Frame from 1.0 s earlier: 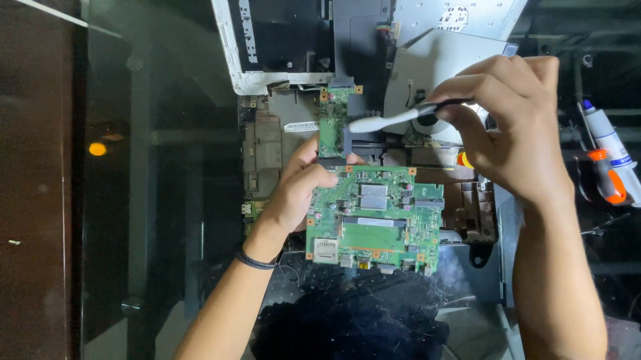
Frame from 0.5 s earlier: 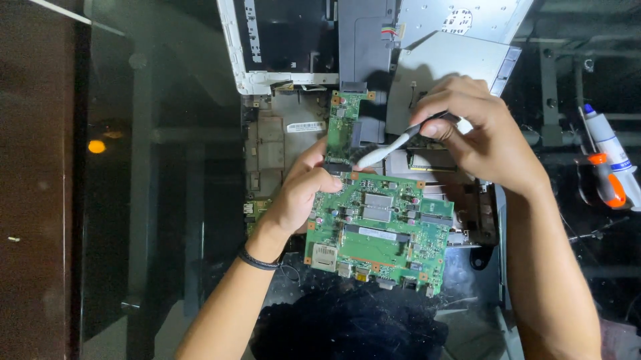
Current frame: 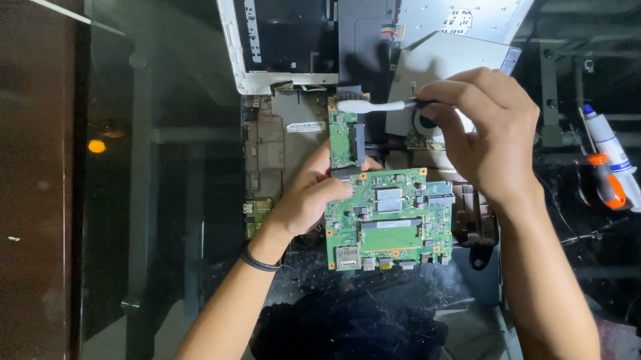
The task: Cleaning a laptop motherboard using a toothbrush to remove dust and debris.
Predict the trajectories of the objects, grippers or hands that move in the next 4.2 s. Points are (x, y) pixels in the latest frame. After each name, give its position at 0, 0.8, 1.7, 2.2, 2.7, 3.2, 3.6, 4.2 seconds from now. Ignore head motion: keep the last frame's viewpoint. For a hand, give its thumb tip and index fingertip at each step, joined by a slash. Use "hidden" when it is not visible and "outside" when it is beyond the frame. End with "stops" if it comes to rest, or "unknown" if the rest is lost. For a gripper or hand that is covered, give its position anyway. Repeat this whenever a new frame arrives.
green laptop motherboard: (388, 210) (387, 210) (367, 170) (370, 164) (396, 149) (452, 124) (448, 121) (443, 120)
white and black toothbrush: (403, 105) (442, 79) (453, 132) (437, 106) (470, 98) (538, 71) (510, 64) (483, 67)
left hand: (351, 187)/(371, 143) (353, 184)/(368, 129) (317, 159)/(322, 133) (317, 158)/(321, 126) (326, 164)/(334, 116) (281, 147)/(270, 133) (294, 149)/(282, 128) (276, 150)/(265, 119)
right hand: (430, 96)/(422, 97) (471, 83)/(459, 76) (468, 139)/(467, 129) (452, 129)/(445, 123) (469, 130)/(471, 139) (521, 86)/(527, 92) (497, 82)/(503, 77) (486, 80)/(494, 65)

